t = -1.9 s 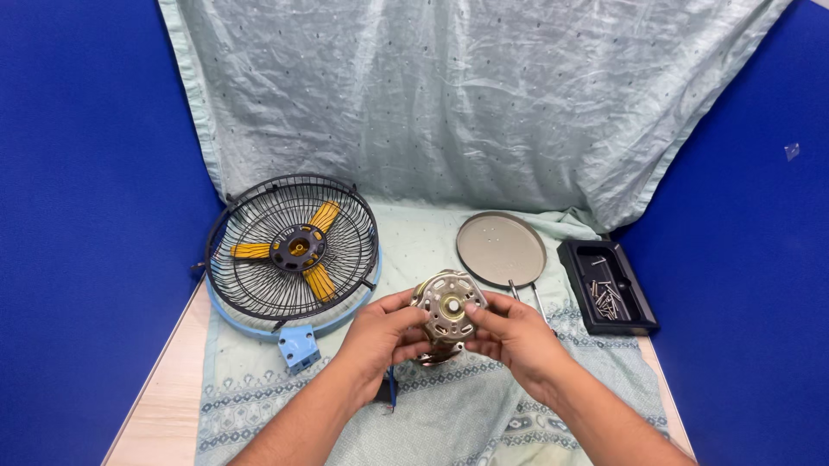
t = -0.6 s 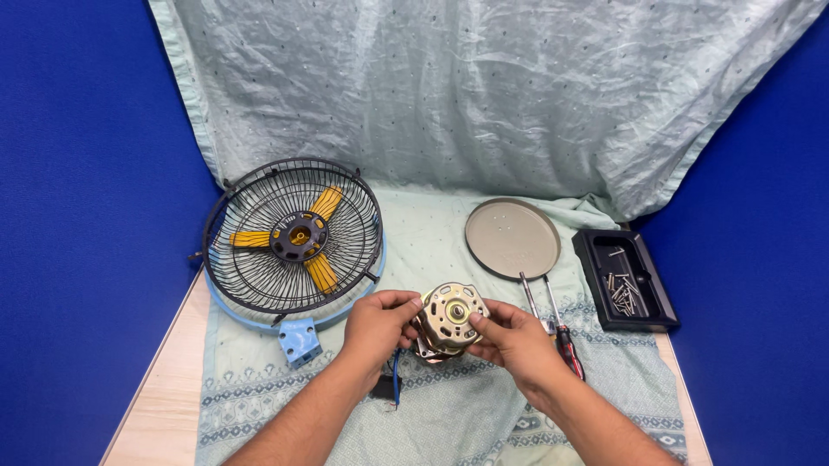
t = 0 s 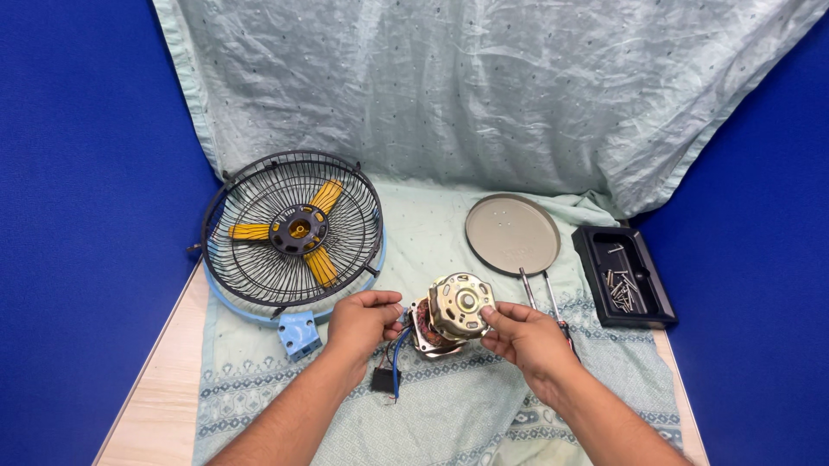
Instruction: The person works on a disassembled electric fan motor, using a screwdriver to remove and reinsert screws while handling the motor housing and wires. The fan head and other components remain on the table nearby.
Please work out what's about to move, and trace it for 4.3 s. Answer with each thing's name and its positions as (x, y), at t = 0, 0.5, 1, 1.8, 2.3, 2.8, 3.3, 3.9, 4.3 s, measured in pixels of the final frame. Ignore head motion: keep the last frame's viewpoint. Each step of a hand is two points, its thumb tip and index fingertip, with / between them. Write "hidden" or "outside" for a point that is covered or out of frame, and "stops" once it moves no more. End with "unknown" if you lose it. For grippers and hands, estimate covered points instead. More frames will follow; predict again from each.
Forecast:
brass-colored vented motor end cover: (462, 306) (442, 319) stops
left hand: (398, 309)/(402, 299) (409, 313)/(411, 312) (411, 308)/(414, 311) (408, 337)/(406, 329) (408, 341)/(410, 349) (413, 330)/(414, 336) (430, 334)/(422, 332) (422, 325)/(418, 334) (430, 332)/(413, 334)
right hand: (486, 310)/(480, 310) (462, 319)/(466, 321) (461, 317)/(463, 321) (467, 316)/(465, 326) (467, 318)/(466, 329) (467, 333)/(458, 346) (457, 307)/(452, 326) (459, 314)/(462, 331) (457, 312)/(462, 331)

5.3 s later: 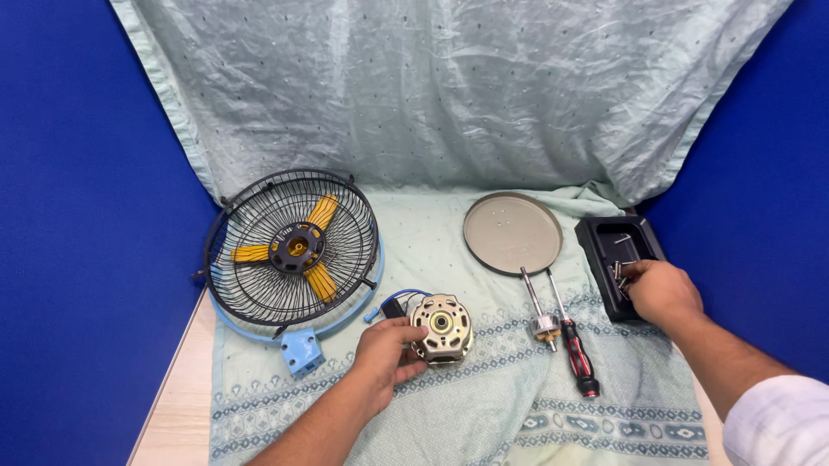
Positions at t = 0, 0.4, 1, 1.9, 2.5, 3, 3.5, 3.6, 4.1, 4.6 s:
brass-colored vented motor end cover: (440, 325) (439, 319) (448, 316) (434, 308) (431, 306) (425, 305) (430, 313) stops
fan motor body with wires and capacitor: (442, 352) (440, 347) (448, 346) (424, 331) (414, 322) (405, 324) (425, 343) (436, 343) (437, 346) (436, 339)
left hand: (424, 330)/(418, 323) (422, 325)/(418, 319) (407, 331)/(414, 331) (417, 342)/(422, 337) (417, 340)/(422, 336) (418, 340)/(427, 337) (427, 339)/(427, 337) (427, 340)/(427, 337) (424, 342)/(424, 342) (422, 344)/(420, 346)
right hand: (630, 287)/(627, 274) (623, 276)/(621, 270) (522, 343)/(515, 340) (430, 339)/(427, 332) (427, 345)/(427, 341) (426, 342)/(419, 325) (445, 324)/(450, 297) (489, 302)/(496, 291) (645, 293)/(654, 290) (642, 281)/(644, 275)

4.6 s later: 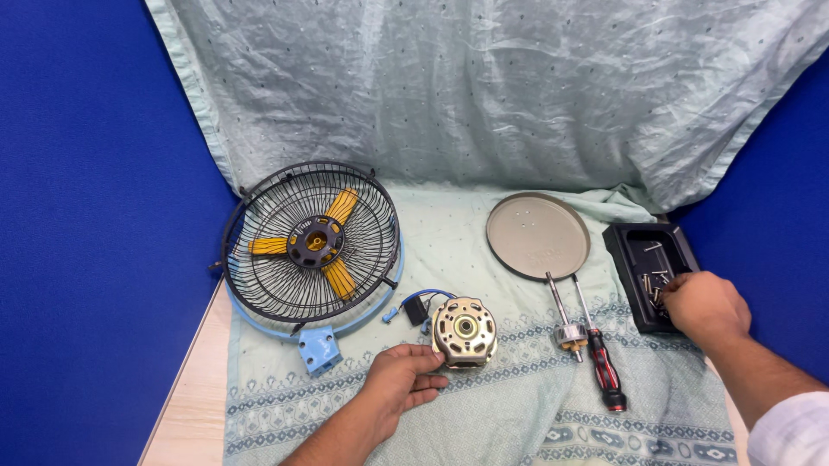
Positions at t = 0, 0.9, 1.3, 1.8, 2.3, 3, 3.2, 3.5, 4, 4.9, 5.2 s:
brass-colored vented motor end cover: (464, 329) (419, 348) (419, 348) (456, 355) (468, 359) (476, 354) (475, 349) (474, 338) (480, 333) (469, 335) (467, 337)
fan motor body with wires and capacitor: (465, 360) (397, 401) (397, 401) (448, 410) (453, 401) (463, 398) (462, 395) (465, 382) (472, 374) (456, 376) (453, 380)
long silver screw: hidden (431, 359) (448, 361) (466, 363) (482, 365) (489, 362) (490, 358) (492, 351) (493, 351) (493, 348) hidden
left hand: (440, 355)/(437, 356) (426, 360)/(439, 370) (432, 357)/(431, 356) (450, 350)/(449, 350) (468, 366)/(466, 372) (484, 360)/(480, 379) (487, 354)/(483, 377) (488, 339)/(484, 359) (487, 337)/(483, 352) (490, 340)/(483, 358) (490, 339)/(481, 359)
right hand: (667, 295)/(669, 289) (436, 372)/(440, 364) (458, 406)/(465, 406) (463, 406)/(462, 398) (476, 381)/(474, 381) (486, 374)/(477, 377) (489, 370)/(481, 374) (495, 364)/(486, 362) (498, 362)/(493, 357) (497, 351)/(490, 362) (495, 353)/(485, 362)

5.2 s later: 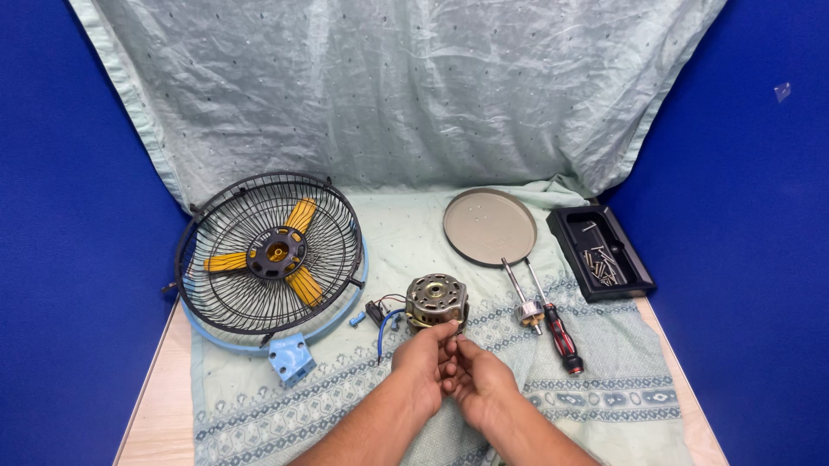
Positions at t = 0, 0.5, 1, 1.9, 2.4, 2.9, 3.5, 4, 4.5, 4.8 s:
fan motor body with wires and capacitor: (430, 321) (433, 316) (429, 327) (427, 324) (430, 325) (430, 325) (429, 328) (430, 323) (444, 318) (447, 318)
left hand: (455, 322)/(449, 341) (434, 321)/(422, 334) (443, 338)/(436, 352) (446, 327)/(439, 348) (450, 330)/(441, 351) (449, 330)/(439, 352) (450, 334)/(436, 354) (448, 327)/(438, 347) (441, 316)/(430, 331) (442, 311)/(426, 324)
right hand: (461, 338)/(453, 347) (451, 376)/(450, 368) (470, 365)/(474, 362) (459, 352)/(453, 352) (458, 348)/(451, 346) (460, 349)/(452, 351) (457, 347)/(443, 360) (461, 341)/(442, 352) (454, 342)/(443, 347) (460, 339)/(456, 340)

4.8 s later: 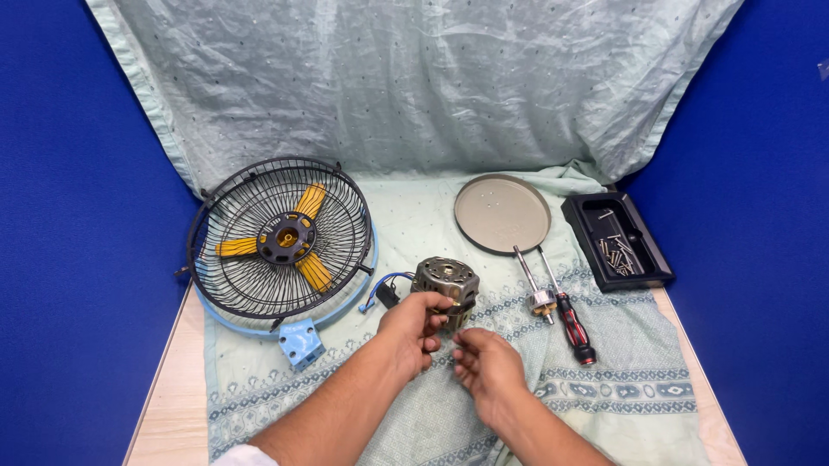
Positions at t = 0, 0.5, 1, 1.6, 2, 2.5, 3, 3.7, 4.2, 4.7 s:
brass-colored vented motor end cover: (446, 277) (456, 273) (457, 279) (465, 285) (462, 291) (462, 291) (462, 285) stops
fan motor body with wires and capacitor: (453, 309) (475, 287) (483, 286) stops
left hand: (448, 302)/(432, 315) (466, 301)/(446, 295) (469, 290)/(472, 305) (453, 299)/(445, 291) (438, 339)/(436, 330) (446, 366)/(448, 365) (460, 307)/(459, 304) (466, 299)/(463, 300) (461, 308)/(461, 311) (466, 311)/(461, 311)
right hand: (466, 330)/(463, 331) (471, 308)/(486, 293) (477, 314)/(490, 305) (473, 310)/(502, 287) stops

